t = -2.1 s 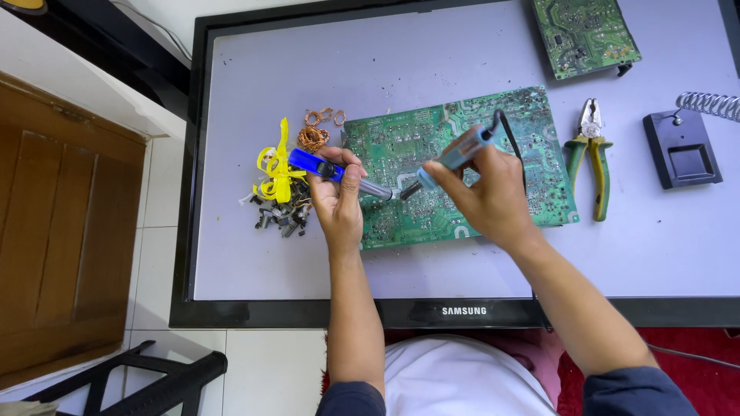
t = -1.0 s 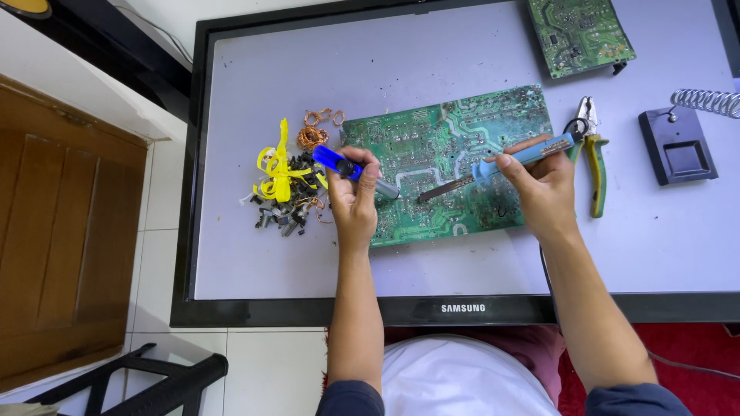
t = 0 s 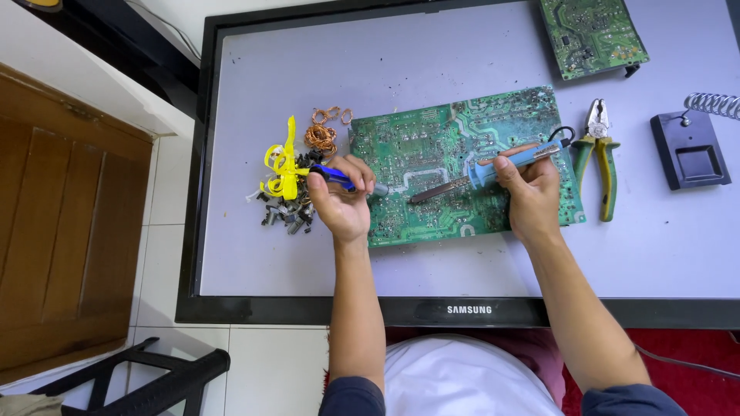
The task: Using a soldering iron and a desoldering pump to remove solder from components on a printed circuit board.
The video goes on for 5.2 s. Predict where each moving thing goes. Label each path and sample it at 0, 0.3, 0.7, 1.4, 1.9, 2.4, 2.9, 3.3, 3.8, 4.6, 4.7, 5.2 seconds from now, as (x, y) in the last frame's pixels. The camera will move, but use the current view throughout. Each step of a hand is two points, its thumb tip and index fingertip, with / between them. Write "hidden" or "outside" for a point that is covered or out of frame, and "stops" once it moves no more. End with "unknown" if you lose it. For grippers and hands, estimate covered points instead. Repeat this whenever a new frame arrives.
light blue soldering iron: (488, 173) (486, 168) (485, 171) (487, 177) (486, 182) (503, 174) (506, 172) (536, 155) (558, 177) (535, 174) (508, 173) (483, 171)
blue and silver desoldering pump: (350, 181) (356, 177) (366, 164) (348, 175) (364, 174) (372, 175) (398, 174) (335, 175) (347, 191) (330, 173) (334, 177) (357, 187)
left hand: (306, 175)/(357, 190) (331, 165)/(371, 182) (368, 156)/(383, 151) (362, 169)/(351, 157) (382, 167)/(370, 158) (390, 170)/(380, 160) (416, 175)/(416, 171) (332, 149)/(325, 147) (348, 163)/(345, 158) (319, 153)/(323, 147) (300, 171)/(333, 162) (344, 176)/(378, 200)
right hand: (496, 156)/(501, 154) (503, 153)/(507, 153) (495, 156)/(501, 153) (499, 176)/(506, 166) (495, 181)/(502, 171) (519, 165)/(525, 159) (523, 160)/(529, 155) (554, 149)/(563, 151) (583, 168)/(592, 170) (558, 162)/(563, 165) (530, 160)/(536, 163) (503, 160)/(508, 160)

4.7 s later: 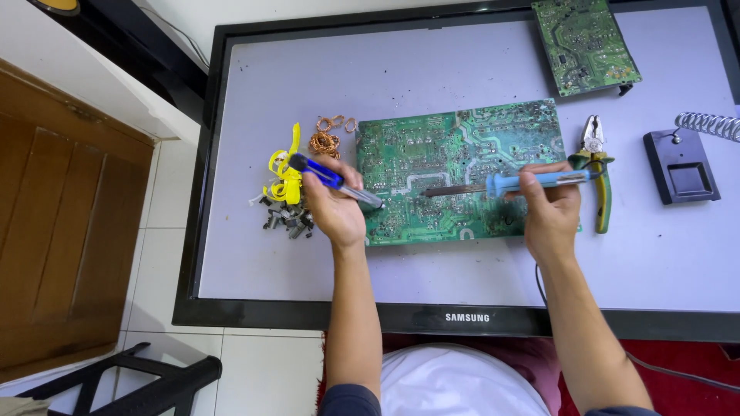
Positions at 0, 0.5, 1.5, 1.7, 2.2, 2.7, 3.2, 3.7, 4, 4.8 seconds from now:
light blue soldering iron: (505, 184) (481, 182) (481, 186) (481, 186) (461, 177) (435, 162) (451, 173) (478, 173) (492, 182) (474, 184)
blue and silver desoldering pump: (338, 183) (360, 193) (359, 181) (346, 181) (335, 180) (340, 179) (350, 175) (357, 172) (367, 172) (350, 182)
left hand: (304, 176)/(336, 169) (347, 182)/(380, 207) (354, 174)/(376, 162) (332, 175)/(347, 150) (318, 177)/(331, 156) (323, 175)/(336, 156) (364, 171)/(345, 149) (373, 166)/(357, 149) (383, 168)/(376, 154) (328, 176)/(365, 188)
right hand: (527, 172)/(533, 175) (501, 171)/(505, 172) (496, 176)/(504, 175) (492, 177)/(501, 175) (462, 170)/(471, 163) (425, 153)/(446, 153) (447, 178)/(451, 167) (478, 164)/(488, 163) (500, 169)/(507, 168) (490, 170)/(496, 171)

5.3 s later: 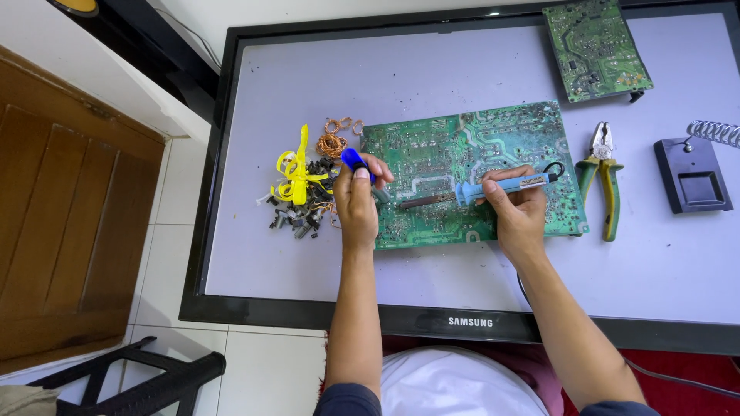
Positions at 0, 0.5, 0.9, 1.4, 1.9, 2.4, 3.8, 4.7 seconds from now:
light blue soldering iron: (473, 192) (468, 193) (440, 181) (422, 173) (454, 175) (470, 196) (473, 189) (468, 199)
blue and silver desoldering pump: (367, 176) (364, 176) (349, 181) (328, 188) (343, 184) (354, 184) (355, 178) (369, 167)
left hand: (366, 170)/(382, 176) (361, 170)/(381, 172) (341, 177)/(355, 174) (314, 185)/(327, 177) (355, 180)/(346, 167) (369, 177)/(358, 167) (311, 175)/(368, 182) (368, 158)/(389, 163)
right hand: (487, 181)/(494, 179) (475, 185)/(488, 183) (433, 175)/(450, 171) (412, 171)/(422, 165) (458, 159)/(470, 159) (477, 196)/(487, 189) (486, 177)/(492, 174) (477, 202)/(487, 199)

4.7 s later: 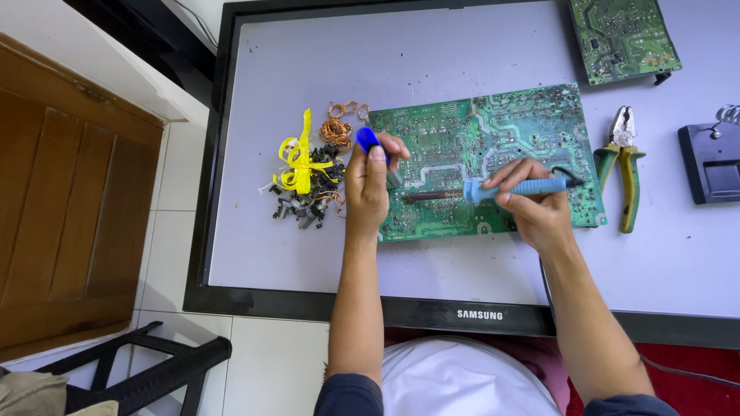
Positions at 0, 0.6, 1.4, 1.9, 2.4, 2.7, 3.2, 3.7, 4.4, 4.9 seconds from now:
light blue soldering iron: (481, 191) (489, 187) (479, 182) (479, 179) (478, 181) (465, 183) (434, 189) (436, 190) (452, 203) (474, 217)
blue and silver desoldering pump: (378, 157) (360, 162) (353, 164) (354, 163) (355, 164) (355, 163) (354, 164) (353, 164) (344, 181) (359, 182)
left hand: (377, 148)/(400, 153) (347, 154)/(369, 154) (340, 155)/(362, 155) (340, 156)/(362, 156) (339, 155)/(361, 157) (340, 156)/(362, 156) (339, 155)/(359, 156) (338, 156)/(358, 155) (356, 175)/(345, 161) (375, 175)/(365, 168)
right hand: (491, 194)/(502, 190) (508, 175)/(516, 172) (497, 167)/(505, 164) (497, 165)/(506, 163) (493, 168)/(502, 164) (469, 176)/(479, 168) (430, 186)/(434, 180) (434, 189)/(443, 187) (457, 216)/(454, 210) (487, 239)/(483, 242)

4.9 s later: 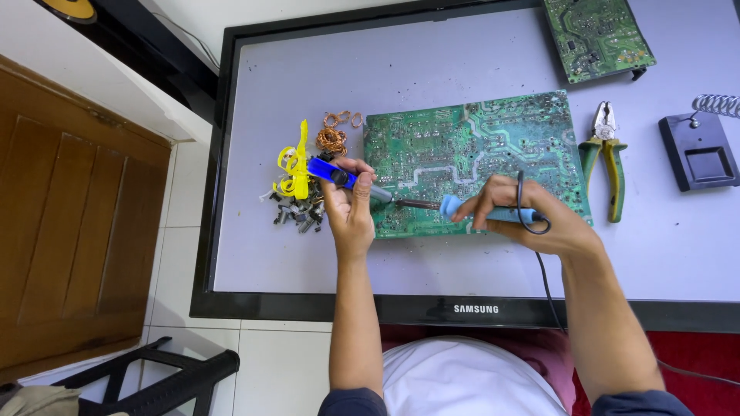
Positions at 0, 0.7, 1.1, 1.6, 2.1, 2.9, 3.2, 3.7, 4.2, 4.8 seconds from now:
light blue soldering iron: (459, 209) (487, 180) (492, 175) (468, 180) (460, 186) (426, 161) (428, 158) (437, 152) (452, 159) (501, 166)
blue and silver desoldering pump: (350, 181) (365, 176) (359, 157) (363, 160) (373, 153) (321, 167) (318, 171) (332, 169) (345, 175) (358, 171)
left hand: (365, 174)/(355, 168) (386, 175)/(383, 174) (371, 148)/(371, 147) (337, 144)/(374, 166) (371, 144)/(392, 145) (305, 159)/(323, 156) (301, 164)/(320, 160) (345, 164)/(336, 152) (359, 167)/(351, 159) (377, 167)/(376, 166)
right hand: (474, 229)/(469, 232) (498, 178)/(500, 167) (514, 161)/(512, 162) (486, 168)/(484, 169) (472, 177)/(476, 175) (422, 147)/(438, 163) (431, 138)/(442, 162) (445, 124)/(451, 146) (464, 132)/(466, 147) (523, 143)/(523, 159)

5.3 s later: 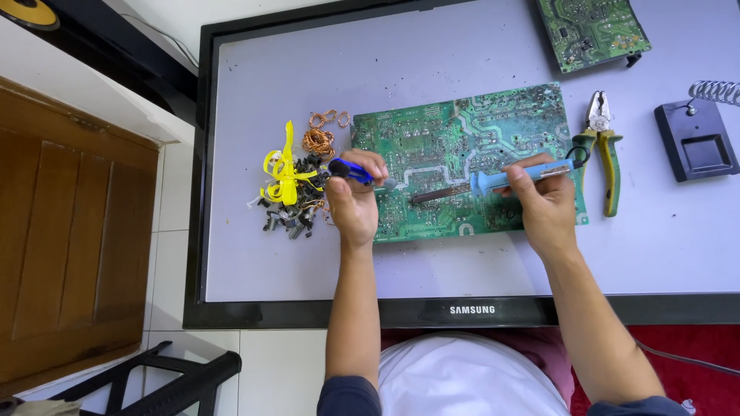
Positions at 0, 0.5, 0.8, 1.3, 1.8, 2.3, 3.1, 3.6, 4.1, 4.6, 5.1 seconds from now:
light blue soldering iron: (489, 183) (479, 186) (476, 187) (458, 200) (484, 200) (475, 229) (475, 226) (475, 211) (479, 214) (479, 219) (475, 222)
blue and silver desoldering pump: (361, 176) (365, 171) (373, 163) (364, 164) (344, 172) stops
left hand: (329, 177)/(375, 174) (341, 159)/(373, 180) (371, 160)/(388, 166) (357, 159)/(376, 160) (332, 166)/(349, 165) (331, 168)/(348, 165) (331, 166)/(350, 164) (329, 164)/(348, 164) stops
right hand: (513, 165)/(508, 171) (498, 174)/(494, 174) (494, 179)/(493, 178) (463, 203)/(465, 192) (498, 190)/(503, 200) (481, 240)/(480, 231) (481, 228)/(481, 229) (484, 201)/(489, 214) (495, 206)/(492, 218) (489, 216)/(488, 222) (487, 217)/(487, 225)

